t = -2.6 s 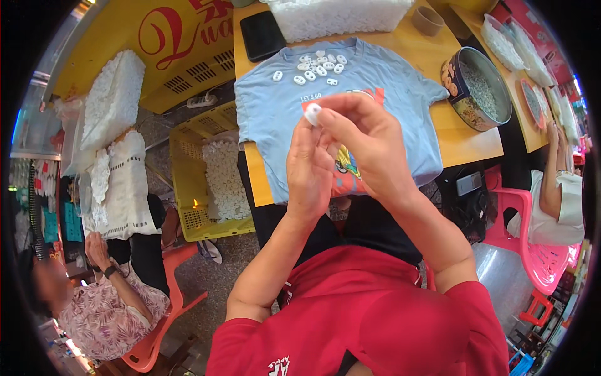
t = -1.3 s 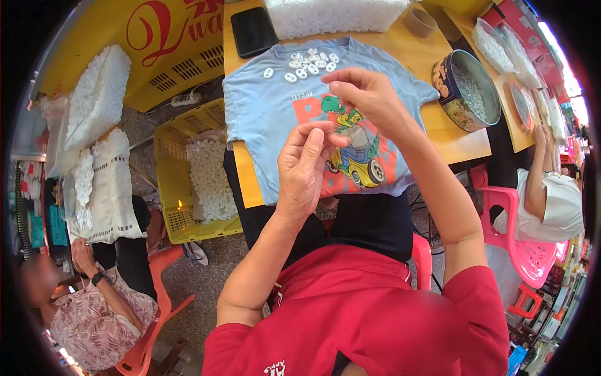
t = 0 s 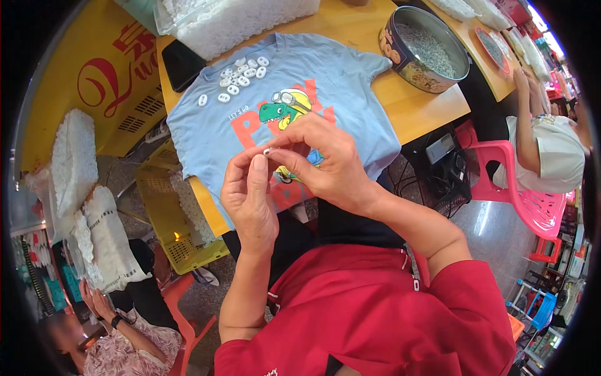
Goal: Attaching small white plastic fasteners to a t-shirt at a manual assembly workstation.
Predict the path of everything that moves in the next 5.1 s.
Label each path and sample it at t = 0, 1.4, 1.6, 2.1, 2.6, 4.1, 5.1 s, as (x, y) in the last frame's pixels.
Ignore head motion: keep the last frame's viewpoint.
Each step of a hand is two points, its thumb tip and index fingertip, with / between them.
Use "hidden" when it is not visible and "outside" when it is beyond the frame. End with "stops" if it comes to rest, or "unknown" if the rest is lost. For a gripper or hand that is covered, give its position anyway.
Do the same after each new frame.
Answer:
white plastic cord lock insert: (267, 151) (264, 152) (264, 152) (262, 151) (261, 147) (285, 159) (281, 151)
left hand: (257, 160)/(260, 148) (258, 158)/(256, 149) (259, 159)/(256, 150) (256, 158)/(254, 149) (255, 154)/(255, 146) (287, 169)/(281, 155) (279, 157)/(281, 150)
right hand: (281, 154)/(279, 142) (341, 115)/(327, 102) (337, 103)/(327, 93) (336, 107)/(336, 98) (343, 95)/(339, 86) (300, 157)/(286, 128) (306, 152)/(300, 139)

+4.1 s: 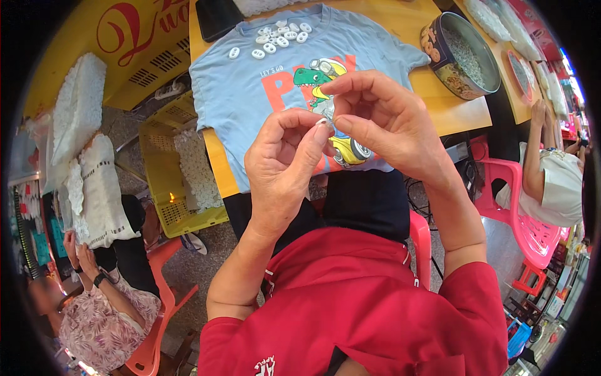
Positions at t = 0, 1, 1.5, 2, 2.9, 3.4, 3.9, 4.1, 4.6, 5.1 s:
white plastic cord lock insert: (322, 122) (315, 115) (321, 117) (322, 129) (310, 117) (316, 126) (327, 141) (329, 144) (273, 102) (267, 102)
white oval two-hole cord lock shell: (258, 55) (258, 55) (258, 55) (258, 55) (258, 55) (258, 55) (258, 55) (258, 55) (258, 55) (269, 64)
left hand: (323, 133)/(318, 117) (313, 121)/(315, 114) (314, 119)/(321, 123) (316, 132)/(324, 142) (298, 122)/(311, 127) (304, 127)/(318, 137) (315, 141)/(329, 147) (321, 145)/(333, 149) (272, 107)/(286, 117) (261, 106)/(274, 115)
right hand: (341, 123)/(330, 91) (343, 120)/(338, 107) (341, 120)/(344, 111) (343, 136)/(352, 126) (334, 116)/(337, 115) (334, 133)/(343, 126) (337, 144)/(342, 140) (336, 144)/(343, 140) (288, 86)/(298, 92) (260, 55)/(259, 46)

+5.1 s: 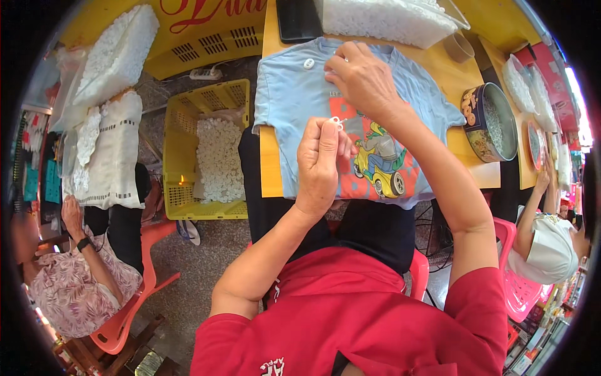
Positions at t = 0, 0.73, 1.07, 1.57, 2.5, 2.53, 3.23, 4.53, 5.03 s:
white plastic cord lock insert: (336, 122) (353, 134) (353, 135) (351, 132) (348, 134) (348, 134) hidden hidden hidden
white oval two-hole cord lock shell: (345, 88) (372, 121) (372, 130) (369, 130) (357, 133) (358, 132) (354, 137) (350, 115) hidden
left hand: (330, 124)/(338, 135) (345, 135)/(353, 143) (346, 139)/(353, 147) (347, 136)/(351, 146) (342, 139)/(351, 145) (342, 141)/(351, 146) (329, 145)/(347, 144) (310, 121)/(353, 104) (350, 135)/(354, 108)
right hand: (330, 74)/(331, 65) (382, 116)/(363, 109) (384, 127)/(365, 117) (381, 131)/(366, 116) (367, 139)/(357, 122) (367, 140)/(357, 122) (368, 139)/(353, 124) (360, 116)/(342, 105) (363, 33)/(351, 25)

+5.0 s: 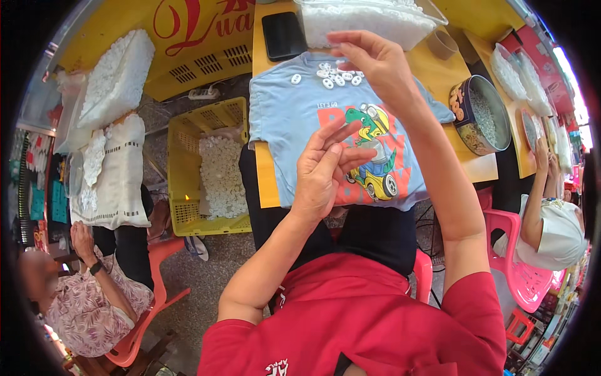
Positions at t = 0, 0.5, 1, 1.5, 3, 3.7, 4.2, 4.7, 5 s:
left hand: (339, 143)/(341, 117) (345, 147)/(351, 127) (347, 148)/(357, 132) (346, 147)/(356, 133) (344, 150)/(342, 140) (339, 149)/(341, 140) (334, 147)/(336, 139) (337, 141)/(339, 135) (344, 144)/(345, 138)
right hand: (341, 45)/(330, 38) (338, 78)/(338, 72) (334, 80)/(335, 74) (340, 80)/(340, 74) (358, 147)/(356, 141) (430, 115)/(428, 110) (422, 113)/(424, 108) (428, 108)/(426, 102) (386, 142)/(379, 134)

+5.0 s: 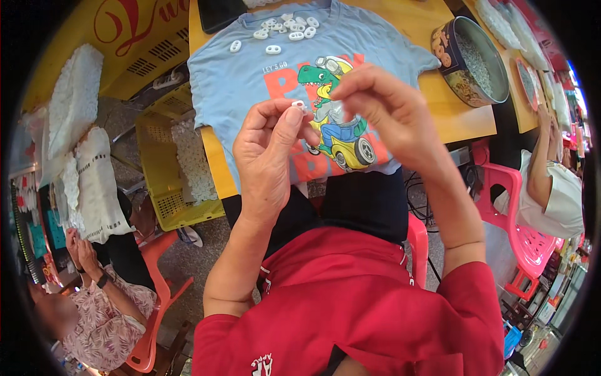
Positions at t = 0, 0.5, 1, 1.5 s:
white plastic cord lock insert: (300, 106) (307, 112) (316, 118) (305, 113)
left hand: (294, 112)/(297, 104) (299, 120)/(302, 110) (311, 126)/(311, 116) (308, 123)/(306, 114)
right hand: (350, 101)/(339, 92) (332, 121)/(320, 88) (336, 126)/(322, 86) (326, 119)/(314, 93)

